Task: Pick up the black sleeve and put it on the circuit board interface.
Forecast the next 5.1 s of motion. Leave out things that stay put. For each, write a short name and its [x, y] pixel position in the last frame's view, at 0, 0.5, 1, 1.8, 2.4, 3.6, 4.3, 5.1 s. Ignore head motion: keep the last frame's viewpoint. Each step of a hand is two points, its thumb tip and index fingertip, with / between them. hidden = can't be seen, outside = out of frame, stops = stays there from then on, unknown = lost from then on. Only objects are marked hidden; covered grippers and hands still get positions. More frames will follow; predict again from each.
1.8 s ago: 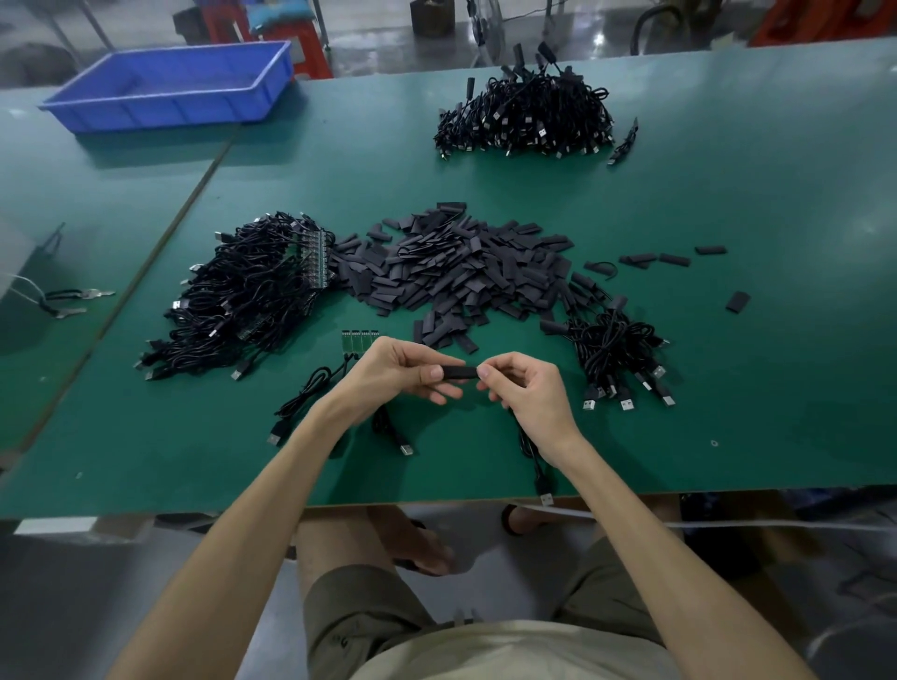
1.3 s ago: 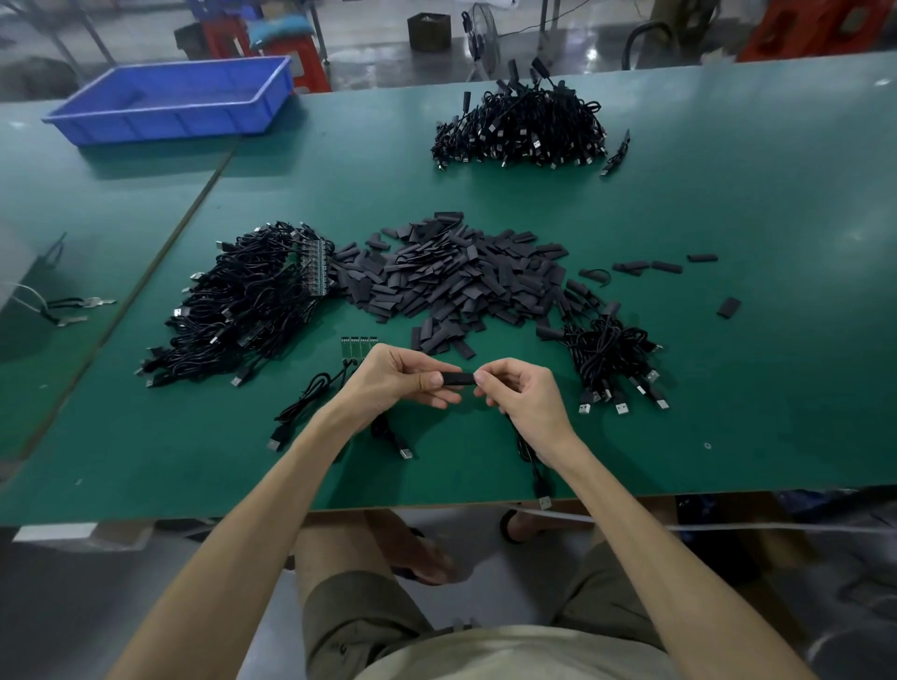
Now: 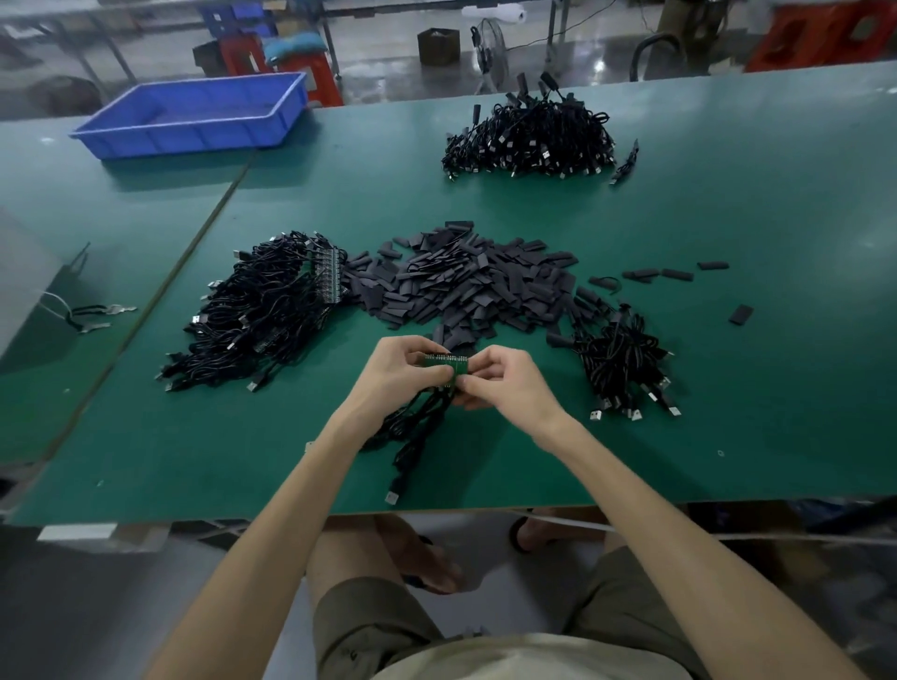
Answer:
green circuit board strip with black cables: [419, 412] [424, 419] [331, 421] [365, 386] stops
black USB cable with circuit board: [413, 449] [419, 443] [491, 400] [499, 426] [513, 432] [537, 442] [537, 441] [527, 433]
black sleeve: hidden hidden hidden [453, 341] [476, 353] [472, 370] [474, 368] [468, 373]
left hand: [451, 371]/[449, 358] [461, 371]/[455, 361] [384, 350]/[387, 327] [455, 347]/[451, 333] [469, 355]/[472, 344] [462, 373]/[473, 359] [462, 368]/[475, 356] [455, 366]/[456, 385]
right hand: [458, 382]/[466, 375] [464, 379]/[475, 381] [530, 340]/[521, 335] [505, 355]/[505, 357] [501, 358]/[500, 368] [497, 366]/[496, 374] [497, 366]/[498, 376] [487, 378]/[484, 367]

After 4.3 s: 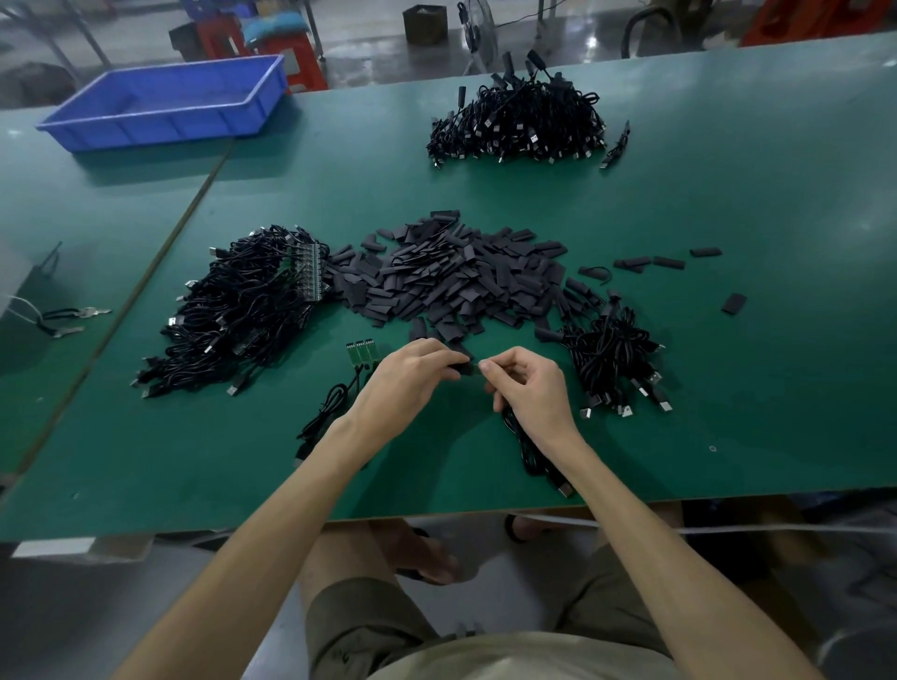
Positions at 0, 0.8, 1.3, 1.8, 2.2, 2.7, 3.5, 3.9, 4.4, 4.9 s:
left hand: [449, 368]/[462, 355] [442, 365]/[444, 385] [458, 377]/[466, 358] [457, 377]/[467, 363] [454, 379]/[468, 356] [454, 380]/[467, 371] [456, 385]/[465, 371] [461, 379]/[462, 360] [458, 381]/[466, 367] [452, 376]/[462, 363]
right hand: [485, 364]/[486, 375] [475, 378]/[472, 366] [478, 375]/[477, 370] [478, 376]/[479, 370] [481, 372]/[480, 368] [475, 376]/[476, 372] [474, 385]/[475, 377] [479, 374]/[480, 370] [477, 384]/[480, 377] [481, 375]/[478, 370]

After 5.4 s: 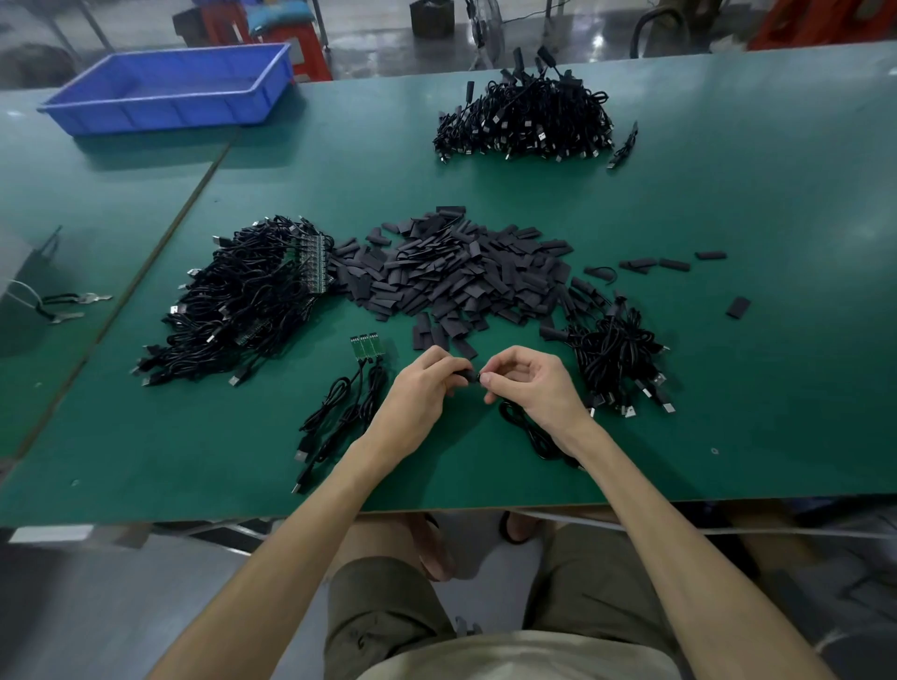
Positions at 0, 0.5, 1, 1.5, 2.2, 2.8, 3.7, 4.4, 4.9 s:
black USB cable with circuit board: [528, 425] [529, 426] [531, 428] [532, 424] [530, 426] [531, 424] [528, 425] [531, 427] [596, 385]
black sleeve: [469, 376] [466, 372] [471, 376] [471, 364] [471, 375] [470, 373] [470, 376] [474, 376] [559, 315]
left hand: [445, 374]/[465, 367] [449, 369]/[461, 363] [443, 384]/[462, 369] [455, 365]/[457, 353] [472, 382]/[468, 371] [472, 381]/[468, 370] [475, 381]/[470, 371] [457, 368]/[467, 369] [375, 326]/[359, 318]
right hand: [481, 380]/[485, 377] [481, 376]/[484, 375] [485, 376]/[486, 380] [495, 366]/[490, 368] [490, 373]/[485, 372] [489, 372]/[485, 371] [492, 372]/[483, 373] [486, 370]/[484, 373] [553, 316]/[554, 312]

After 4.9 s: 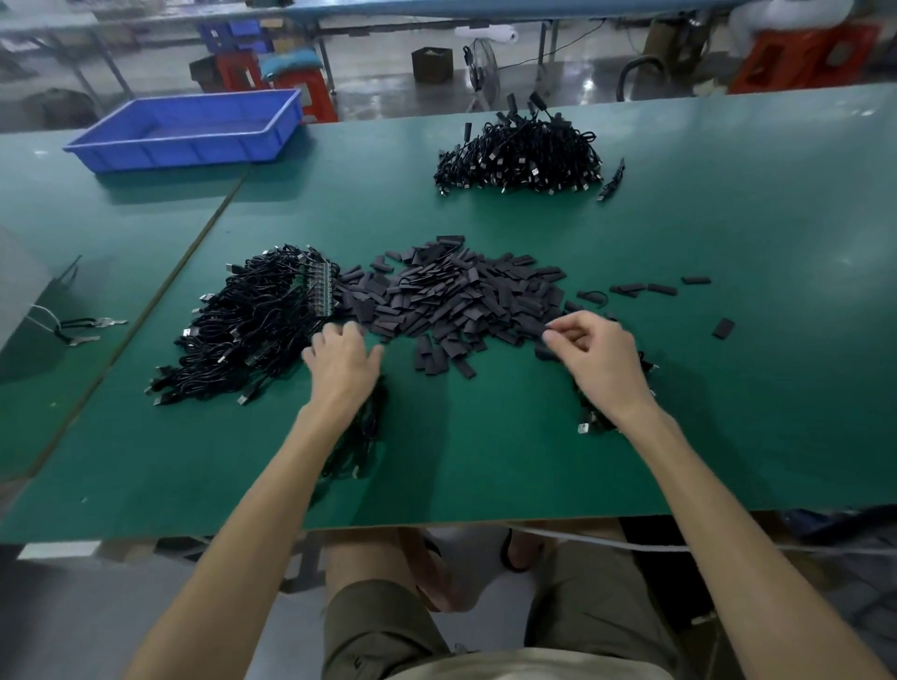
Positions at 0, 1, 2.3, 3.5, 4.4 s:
green circuit board strip with black cables: [364, 418] [391, 418] [425, 428] [376, 397] [376, 397]
black sleeve: hidden hidden hidden [444, 349] [464, 391]
left hand: [378, 346]/[363, 339] [424, 372]/[421, 363] [456, 386]/[456, 381] [452, 356]/[445, 345] [474, 397]/[470, 394]
right hand: [546, 335]/[547, 331] [584, 334]/[630, 289] [463, 393]/[470, 395] [493, 372]/[487, 369] [487, 378]/[482, 369]

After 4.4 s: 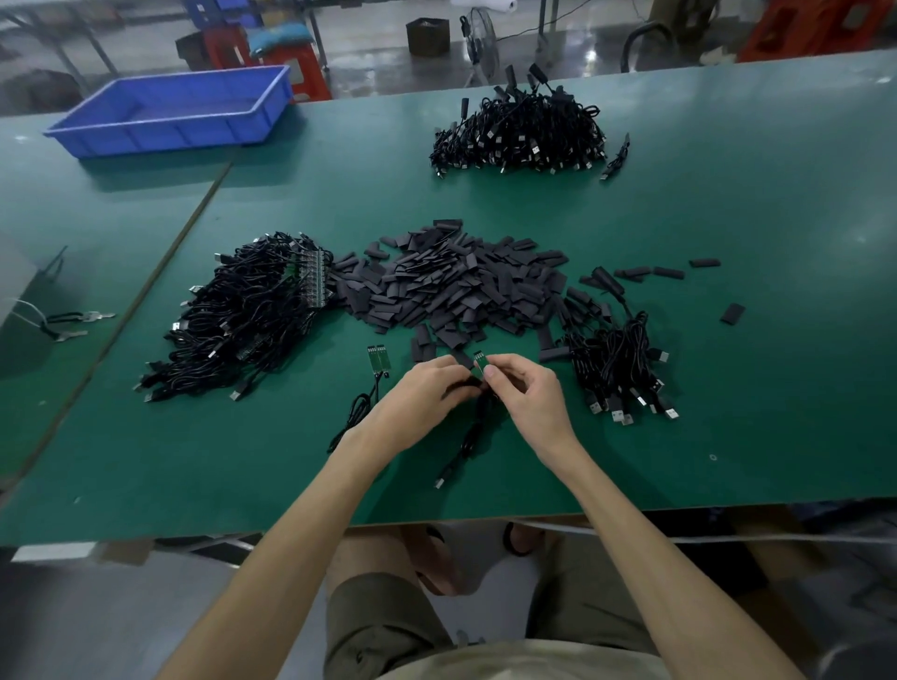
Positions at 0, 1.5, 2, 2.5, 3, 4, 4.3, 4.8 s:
black USB cable with circuit board: [474, 432] [525, 445] [528, 451] [525, 446] [526, 445] [528, 447] [529, 446] [531, 433]
left hand: [474, 389]/[470, 386] [446, 382]/[457, 369] [430, 389]/[462, 365] [438, 393]/[468, 376] [453, 387]/[470, 379] [455, 376]/[462, 349] [460, 380]/[466, 355] [461, 380]/[472, 359]
right hand: [488, 369]/[483, 359] [487, 368]/[482, 370] [485, 371]/[484, 375] [477, 375]/[482, 380] [482, 366]/[480, 377] [482, 375]/[480, 373] [481, 376]/[477, 384] [488, 372]/[481, 381]

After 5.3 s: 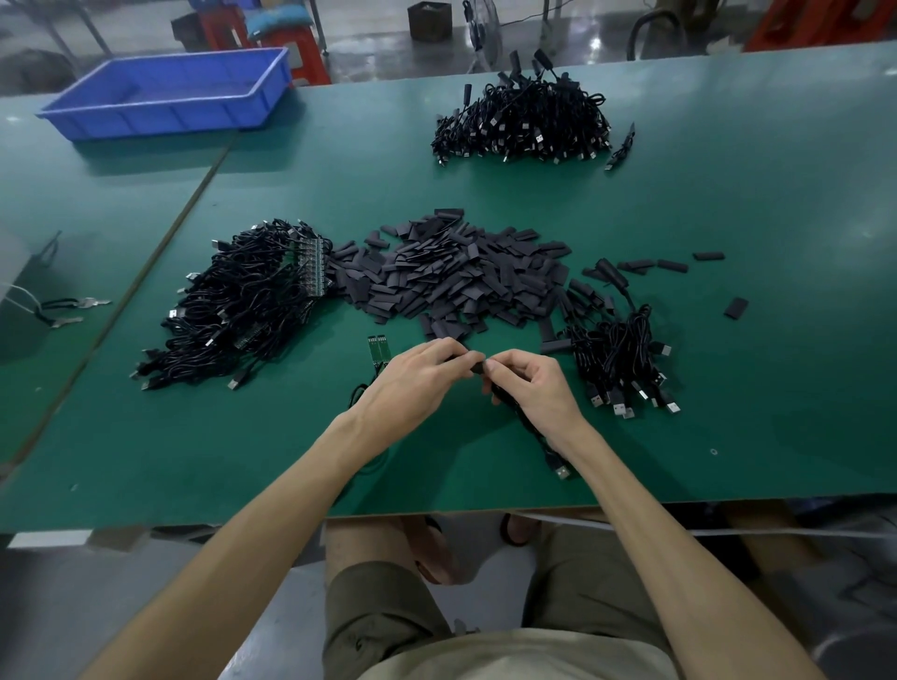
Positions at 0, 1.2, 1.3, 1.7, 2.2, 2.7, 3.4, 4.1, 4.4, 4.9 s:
black sleeve: [476, 366] [451, 367] [450, 364] [456, 357] [460, 365] [462, 366] [467, 376] stops
left hand: [458, 372]/[477, 356] [446, 372]/[456, 355] [447, 371]/[449, 351] [445, 358]/[449, 344] [456, 363]/[455, 355] [457, 363]/[457, 357] [465, 373]/[461, 374] [472, 380]/[469, 378] [469, 376]/[469, 379] [464, 373]/[471, 379]
right hand: [488, 365]/[479, 374] [475, 382]/[477, 375] [475, 380]/[478, 376] [478, 379]/[479, 376] stops

